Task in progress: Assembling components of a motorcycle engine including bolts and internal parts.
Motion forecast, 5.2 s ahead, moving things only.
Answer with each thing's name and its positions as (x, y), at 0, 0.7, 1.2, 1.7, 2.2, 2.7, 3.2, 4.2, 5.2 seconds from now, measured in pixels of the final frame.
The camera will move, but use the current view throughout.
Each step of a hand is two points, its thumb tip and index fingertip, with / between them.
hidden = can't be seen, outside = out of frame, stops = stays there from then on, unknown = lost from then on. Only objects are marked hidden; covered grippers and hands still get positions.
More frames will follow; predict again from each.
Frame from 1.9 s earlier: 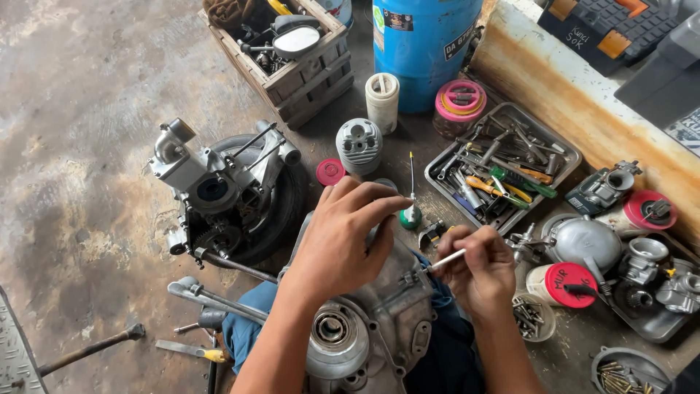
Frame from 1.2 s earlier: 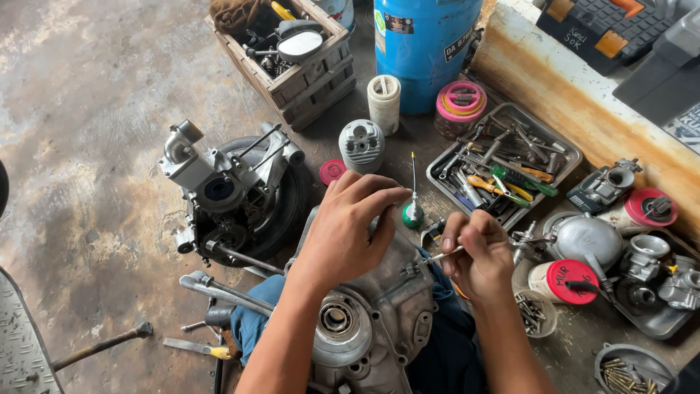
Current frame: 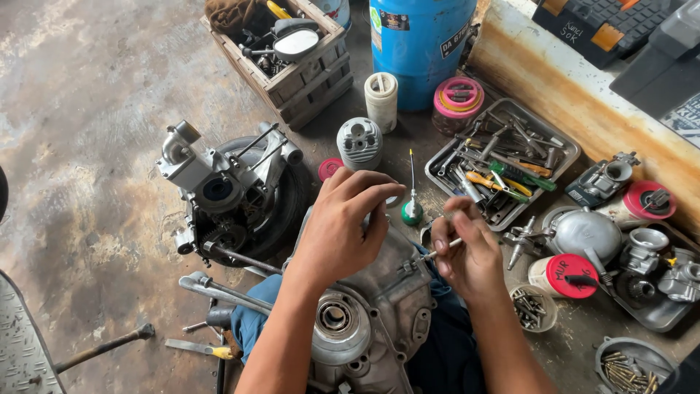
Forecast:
silver engine crankcase half: (366, 315) (375, 284) (375, 287) (373, 297) (373, 300) (375, 307) (375, 309) (378, 299) (379, 304)
left hand: (381, 203)/(405, 193) (388, 229)/(397, 229) (388, 239)/(408, 234) (388, 236)/(412, 223) (386, 230)/(412, 214) (387, 232)/(414, 216) (387, 235)/(415, 219) (395, 246)/(407, 248) (396, 251)/(413, 251)
right hand: (462, 216)/(451, 212) (465, 227)/(479, 243) (482, 231)/(467, 228) (480, 234)/(467, 235) (484, 243)/(467, 239) (481, 234)/(470, 238) (481, 238)/(467, 236) (489, 229)/(467, 234) (484, 245)/(468, 241)

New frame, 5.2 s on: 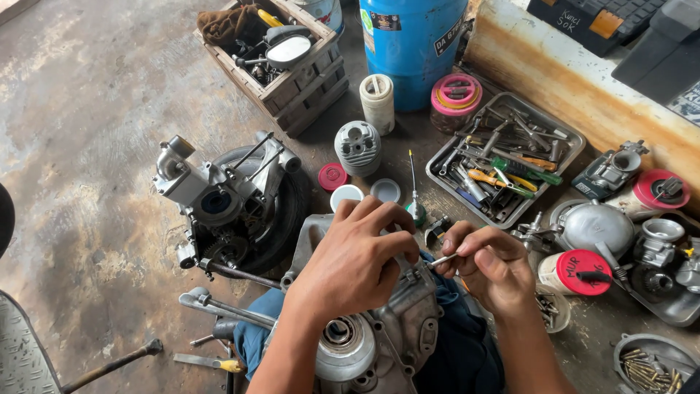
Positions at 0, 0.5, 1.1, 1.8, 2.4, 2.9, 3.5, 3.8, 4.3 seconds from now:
silver engine crankcase half: (372, 323) (375, 316) (368, 325) (365, 335) (367, 340) stops
left hand: (388, 266)/(406, 265) (385, 256)/(404, 243) (375, 245)/(396, 229) (375, 243)/(400, 228) stops
right hand: (481, 255)/(464, 252) (485, 263)/(468, 245) (485, 258)/(469, 244) (469, 249)/(469, 254) (463, 225)/(462, 248) (462, 244)/(477, 276) (464, 223)/(458, 233) (472, 248)/(468, 254) (482, 254)/(463, 254)

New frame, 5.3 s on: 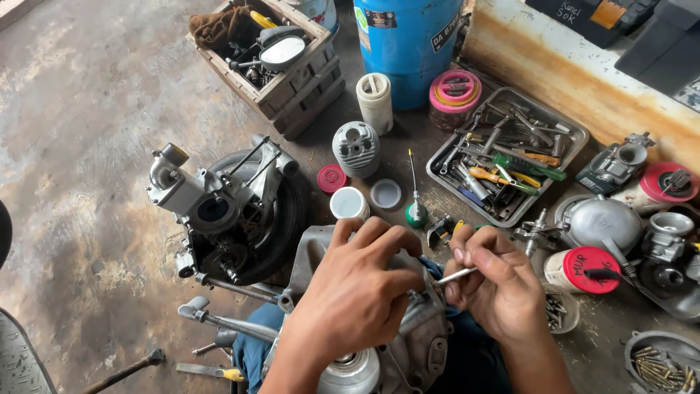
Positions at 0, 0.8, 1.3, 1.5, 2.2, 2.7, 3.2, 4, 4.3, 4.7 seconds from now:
metal hex key: (455, 276) (447, 276) (455, 271) (454, 267) (453, 267) (445, 266) (451, 265) (457, 273) (453, 276) (450, 273)
silver engine crankcase half: (383, 345) (371, 342) (373, 337) (372, 336) (368, 341) (368, 341) (369, 341) (374, 337) (374, 340) (374, 345)
left hand: (406, 298)/(412, 295) (391, 272)/(406, 276) (385, 255)/(402, 242) (377, 248)/(396, 232) (366, 245)/(398, 234) (367, 243)/(399, 234) (368, 243)/(397, 235) (371, 243)/(407, 231) (375, 244)/(413, 232) (373, 234)/(409, 222)
right hand: (480, 252)/(473, 258) (480, 261)/(452, 260) (485, 264)/(478, 251) (483, 262)/(475, 251) (474, 267)/(479, 269) (464, 235)/(446, 214) (476, 265)/(474, 259) (481, 260)/(459, 249) (481, 268)/(458, 256) (475, 258)/(456, 251)

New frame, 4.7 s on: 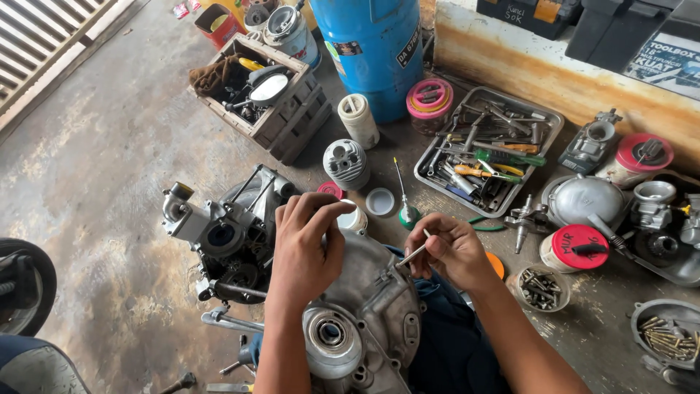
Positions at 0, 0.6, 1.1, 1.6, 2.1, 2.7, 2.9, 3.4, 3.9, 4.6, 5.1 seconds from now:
metal hex key: (415, 253) (416, 261) (423, 299) (422, 276) (442, 244) (469, 195) (444, 202) (463, 225) hidden hidden hidden
silver engine crankcase half: (355, 325) (351, 337) (357, 347) (360, 342) (353, 344) (350, 334) stops
left hand: (331, 222)/(357, 207) (334, 222)/(352, 210) (350, 231)/(366, 222) (349, 233)/(365, 225) (336, 249)/(350, 239) (282, 205)/(278, 173) (309, 197)/(312, 169) (351, 200)/(360, 184) (376, 212)/(385, 195) (392, 128)/(437, 124) (187, 306)/(236, 268)
right hand: (432, 237)/(419, 234) (433, 245)/(421, 240) (430, 295)/(425, 281) (436, 266)/(427, 256) (467, 218)/(454, 230) (464, 196)/(459, 191) (450, 199)/(447, 194) (467, 229)/(466, 223) (483, 243)/(478, 247) (427, 217)/(421, 147) (417, 219)/(391, 229)

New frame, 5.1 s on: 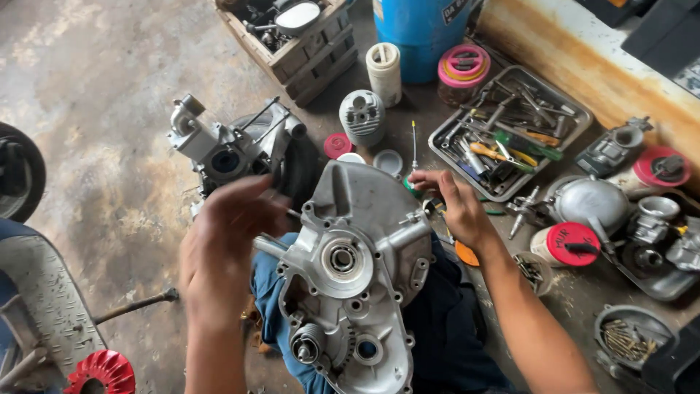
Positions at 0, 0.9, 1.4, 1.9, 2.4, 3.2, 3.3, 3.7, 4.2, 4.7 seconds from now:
silver engine crankcase half: (355, 271) (349, 271) (343, 259) (321, 234) (304, 266) (320, 258) (318, 260) (320, 260) (315, 260) (311, 261)
left hand: (210, 211)/(261, 184) (248, 301)/(269, 276) (240, 283)/(268, 255) (261, 246)/(278, 235) (273, 253)/(296, 244) (276, 240)/(302, 227) (274, 244)/(300, 231) (276, 245)/(302, 232) (276, 244)/(299, 230) (280, 243)/(304, 234)
right hand: (446, 174)/(412, 181) (434, 181)/(396, 178) (483, 153)/(405, 148) (417, 140)/(321, 134) (336, 196)/(273, 190) (366, 202)/(301, 187) (365, 197)/(304, 186) (365, 199)/(305, 188) (363, 199)/(300, 190) (339, 204)/(281, 200)

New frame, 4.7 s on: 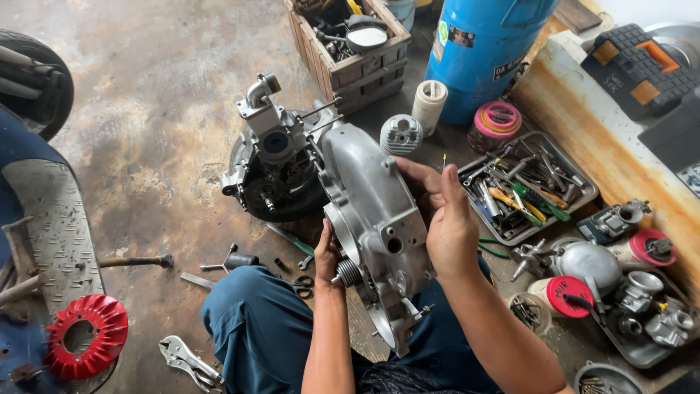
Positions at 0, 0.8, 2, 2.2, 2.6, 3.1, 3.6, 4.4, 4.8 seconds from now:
silver engine crankcase half: (372, 232) (371, 241) (382, 236) (402, 230) (409, 229) (419, 227) (420, 227) (420, 229) (439, 218)
left hand: (323, 218)/(345, 217) (332, 212)/(357, 217) (332, 221)/(351, 212) (334, 212)/(356, 219) (331, 218)/(349, 220) (330, 223)/(347, 216) (331, 222)/(348, 213) (328, 215)/(346, 210) (328, 189)/(369, 193)
right hand: (458, 170)/(392, 161) (446, 196)/(391, 178) (458, 199)/(417, 181) (504, 175)/(459, 158) (521, 168)/(488, 158) (534, 234)/(508, 200) (528, 222)/(502, 200) (535, 239)/(496, 202) (557, 254)/(533, 207)

